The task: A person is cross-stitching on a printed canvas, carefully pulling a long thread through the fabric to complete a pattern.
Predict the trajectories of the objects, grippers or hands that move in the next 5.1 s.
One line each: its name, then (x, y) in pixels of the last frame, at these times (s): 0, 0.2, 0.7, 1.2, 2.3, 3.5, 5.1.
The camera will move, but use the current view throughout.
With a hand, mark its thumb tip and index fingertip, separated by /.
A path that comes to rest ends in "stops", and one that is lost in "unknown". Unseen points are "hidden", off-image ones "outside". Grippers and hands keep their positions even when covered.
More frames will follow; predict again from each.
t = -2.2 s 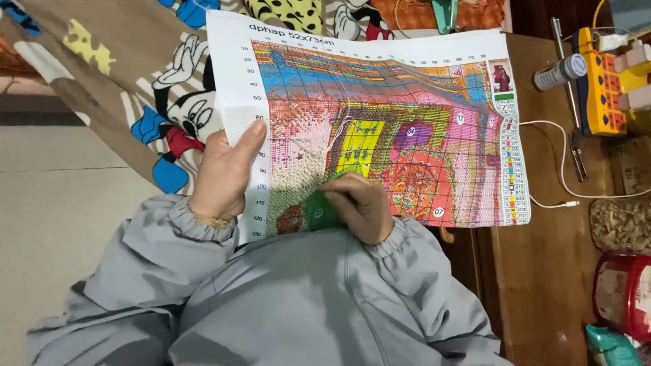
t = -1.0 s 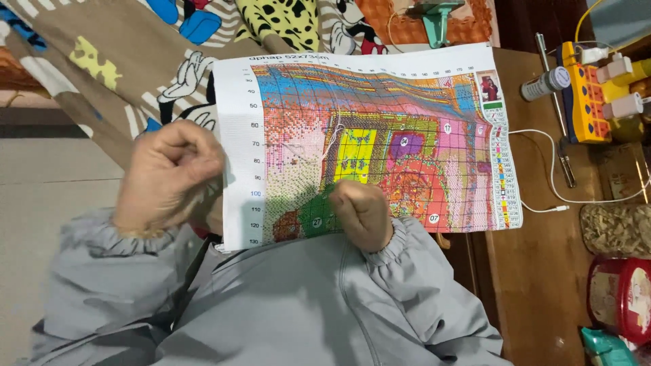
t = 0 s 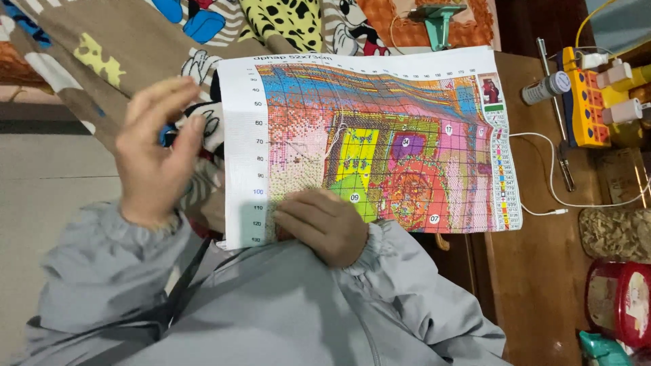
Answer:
needle with pale thread: (331, 147) (331, 147) (331, 147) (331, 147) (298, 144) (345, 168) (437, 176)
left hand: (199, 112)/(197, 88) (216, 118)/(218, 95) (225, 133)/(221, 97) (250, 145)/(234, 106) (288, 160)/(285, 136) (283, 159)/(280, 141) (285, 160)/(280, 145)
right hand: (287, 230)/(273, 217) (287, 229)/(269, 216) (283, 219)/(270, 207) (289, 219)/(274, 205) (308, 152)/(298, 137) (386, 173)/(384, 167) (648, 211)/(639, 221)

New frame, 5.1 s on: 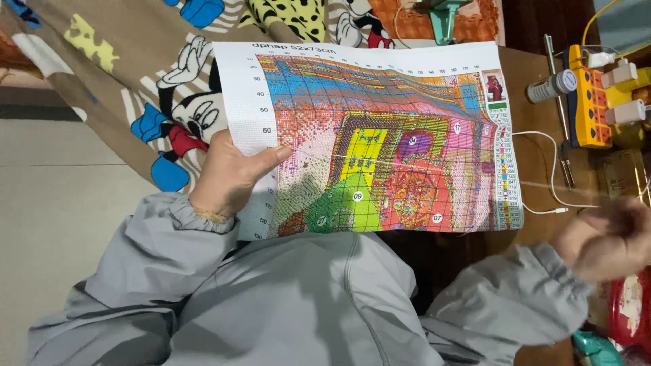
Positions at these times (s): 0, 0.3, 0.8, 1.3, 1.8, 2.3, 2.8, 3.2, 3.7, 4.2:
needle with pale thread: (437, 172) (408, 158) (304, 155) stops
left hand: (287, 152)/(281, 136) (290, 155)/(287, 132) (289, 156)/(289, 131) (288, 157)/(290, 133) (287, 157)/(288, 135) (285, 158)/(288, 138) (297, 150)/(295, 127) (302, 150)/(296, 123) stops
right hand: (646, 212)/(637, 222) (496, 147)/(509, 144) (318, 165)/(306, 155) (320, 160)/(305, 152) (323, 161)/(305, 152) (309, 151)/(313, 162) (317, 151)/(310, 150) (320, 154)/(310, 151) stops

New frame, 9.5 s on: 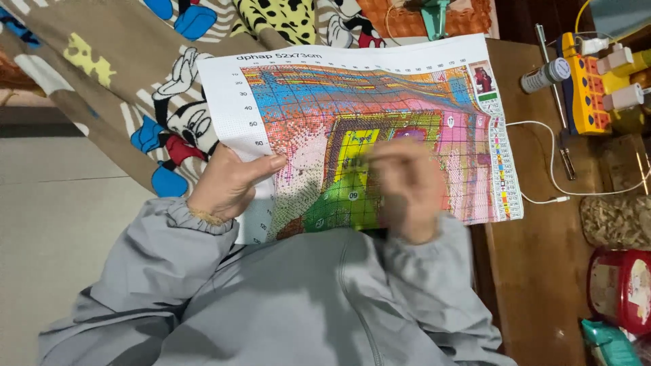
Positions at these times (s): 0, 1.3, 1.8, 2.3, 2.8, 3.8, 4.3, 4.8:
needle with pale thread: (351, 160) (293, 159) (295, 160) (294, 159) (294, 160) (380, 162) (456, 173) (468, 159)
left hand: (293, 155)/(290, 125) (290, 161)/(289, 128) (292, 160)/(287, 128) (291, 160)/(287, 134) (290, 162)/(288, 133) (286, 159)/(281, 120) (283, 160)/(277, 118) (283, 161)/(276, 125)
right hand: (392, 166)/(388, 154) (315, 168)/(302, 168) (310, 159)/(299, 160) (313, 159)/(300, 159) (308, 162)/(298, 159) (488, 150)/(485, 144) outside outside/(650, 183)

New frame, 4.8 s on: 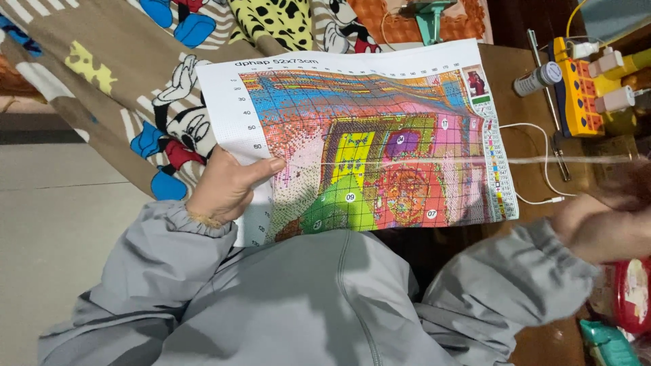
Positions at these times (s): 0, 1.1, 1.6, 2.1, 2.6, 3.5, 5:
needle with pale thread: (463, 161) (292, 165) (292, 164) (295, 163) (297, 166) (291, 163) (443, 174)
left hand: (281, 164)/(273, 129) (284, 160)/(283, 129) (286, 167)/(290, 144) (283, 162)/(285, 139) (286, 166)/(289, 146) (291, 172)/(293, 146) (266, 165)/(267, 122)
right hand: outside/(640, 182) (308, 169)/(294, 161) (304, 161)/(301, 164) (308, 162)/(298, 160) (313, 164)/(300, 163) (292, 169)/(291, 159) (642, 205)/(614, 194)

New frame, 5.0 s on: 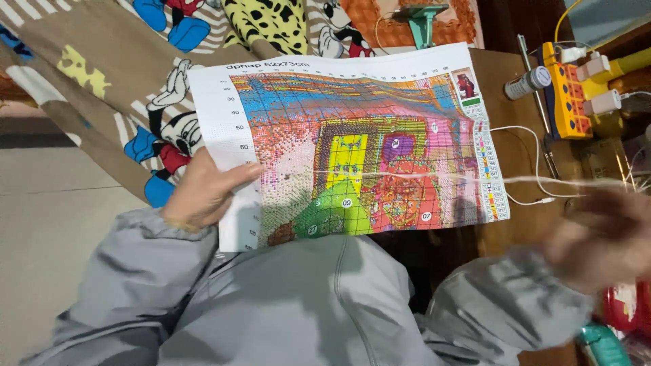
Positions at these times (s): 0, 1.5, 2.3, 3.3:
printed cross-stitch canvas: (353, 149) (339, 138) (331, 122) (356, 171)
needle with pale thread: (437, 177) (371, 170) (364, 161) (355, 216)
Mickey Mouse blanket: (134, 89) (134, 89) outside outside
left hand: (261, 169)/(261, 127) (244, 97)/(234, 100) (249, 72)/(251, 53) outside
right hand: (631, 206)/(604, 195) (396, 202)/(392, 201) (421, 188)/(414, 191) (400, 248)/(394, 246)

